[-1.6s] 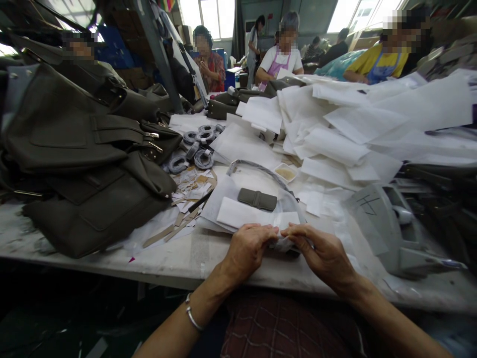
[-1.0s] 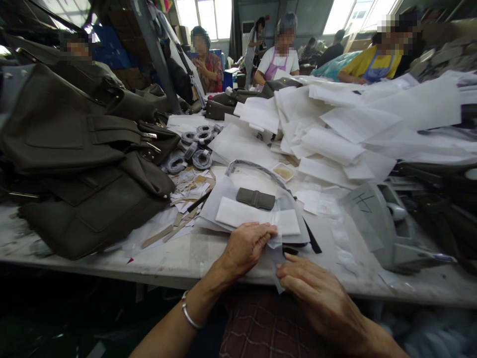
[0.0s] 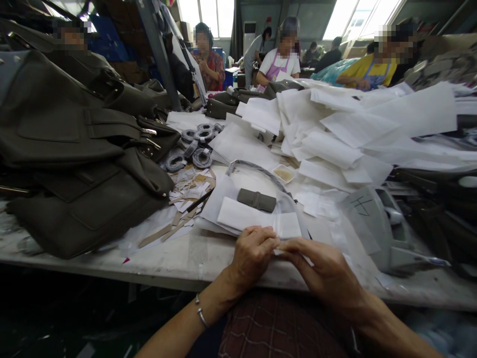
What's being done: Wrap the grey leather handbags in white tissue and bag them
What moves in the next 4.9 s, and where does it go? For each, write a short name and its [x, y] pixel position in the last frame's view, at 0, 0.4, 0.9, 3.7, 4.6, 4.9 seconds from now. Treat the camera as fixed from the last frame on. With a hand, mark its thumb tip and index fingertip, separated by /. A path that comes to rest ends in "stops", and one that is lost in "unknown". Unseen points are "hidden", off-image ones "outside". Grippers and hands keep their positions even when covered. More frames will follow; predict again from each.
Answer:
translucent white tissue strip: [278, 242] [275, 227] [274, 225] [277, 227] [275, 228] [275, 223]
left hand: [276, 244]/[280, 243] [277, 239]/[274, 245] [275, 235]/[281, 233] [286, 250]/[287, 236] [282, 250]/[286, 235] [282, 250]/[286, 235]
right hand: [287, 253]/[280, 256] [276, 220]/[278, 226] [277, 221]/[279, 225] [367, 241]/[373, 254] [272, 224]/[275, 220] [277, 202]/[278, 201]

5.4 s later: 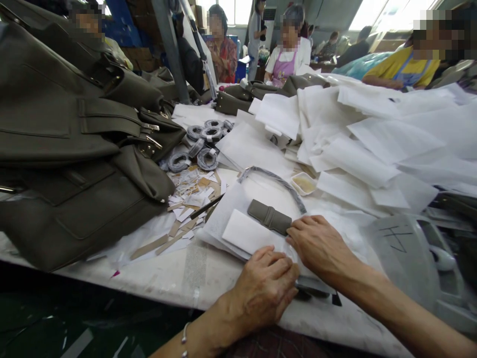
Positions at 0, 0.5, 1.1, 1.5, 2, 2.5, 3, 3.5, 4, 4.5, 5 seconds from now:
grey handbag wrapped in white tissue: [265, 233] [262, 236] [253, 224] [255, 225] [255, 228] [256, 229] [257, 226] [256, 226] [257, 225] [258, 222] [253, 227]
translucent white tissue strip: [294, 255] [288, 259] [291, 244] [293, 234] [290, 238] [289, 240] [288, 238] [290, 240] [289, 240] [294, 236] [286, 243]
left hand: [299, 291]/[303, 273] [282, 283]/[284, 279] [233, 245]/[242, 232] [236, 267]/[239, 240] [227, 259]/[237, 244] [216, 254]/[221, 253] [224, 262]/[234, 243] [225, 253]/[234, 241] [223, 257]/[233, 241] [225, 246]/[238, 231] [213, 250]/[225, 241]
right hand: [291, 232]/[294, 239] [291, 282]/[282, 259] [261, 254]/[251, 231] [251, 256]/[241, 239] [246, 257]/[237, 243] [246, 258]/[241, 237] [246, 255]/[236, 240] [237, 259]/[235, 240] [244, 251]/[236, 239] [242, 237]/[239, 235] [309, 186]/[298, 183]

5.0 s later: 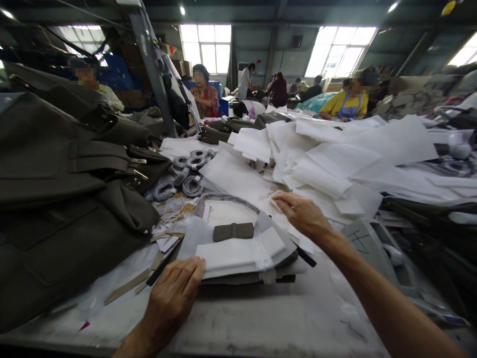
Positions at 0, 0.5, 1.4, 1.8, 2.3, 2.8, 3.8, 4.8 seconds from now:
grey handbag wrapped in white tissue: [233, 248] [220, 232] [224, 234] [224, 233] [218, 226] [213, 224] [197, 215] [244, 246]
translucent white tissue strip: [263, 260] [231, 234] [240, 232] [238, 231] [229, 226] [217, 222] [193, 212] [268, 256]
translucent white tissue strip: hidden hidden [259, 296] [252, 296] [258, 268] [255, 273] stops
left hand: [195, 277]/[207, 265] [183, 266]/[183, 250] [185, 270]/[187, 256] [182, 272]/[181, 257] [179, 269]/[175, 256] [176, 268]/[171, 255] [176, 262]/[163, 254] [213, 276]/[221, 264]
right hand: [279, 203]/[271, 202] [295, 210]/[289, 203] [256, 320]/[252, 327] [257, 297]/[256, 299] [257, 243]/[252, 239] [267, 230]/[270, 224] [232, 252]/[230, 244] [257, 302]/[259, 313]

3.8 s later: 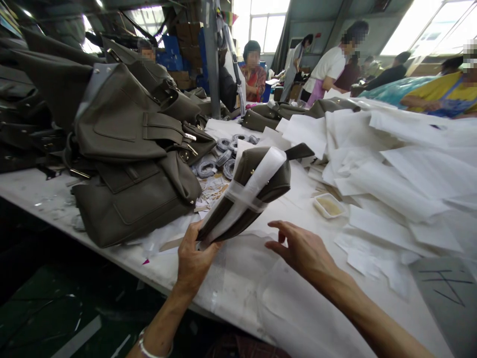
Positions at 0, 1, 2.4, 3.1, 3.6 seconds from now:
grey handbag wrapped in white tissue: [241, 196] [289, 241] [285, 241] [288, 242] [290, 243]
translucent white tissue strip: [238, 193] [318, 260] [318, 254] [322, 260] [324, 261]
translucent white tissue strip: [274, 273] [274, 273] [258, 283] [257, 288] [256, 296]
left hand: [219, 234]/[209, 224] [253, 259]/[261, 249] [254, 260]/[263, 249] [252, 262]/[259, 250] [252, 263]/[259, 258]
right hand: [272, 242]/[270, 233] [305, 302]/[305, 313] [253, 227]/[251, 228] [264, 284]/[255, 258] [278, 315]/[259, 297]

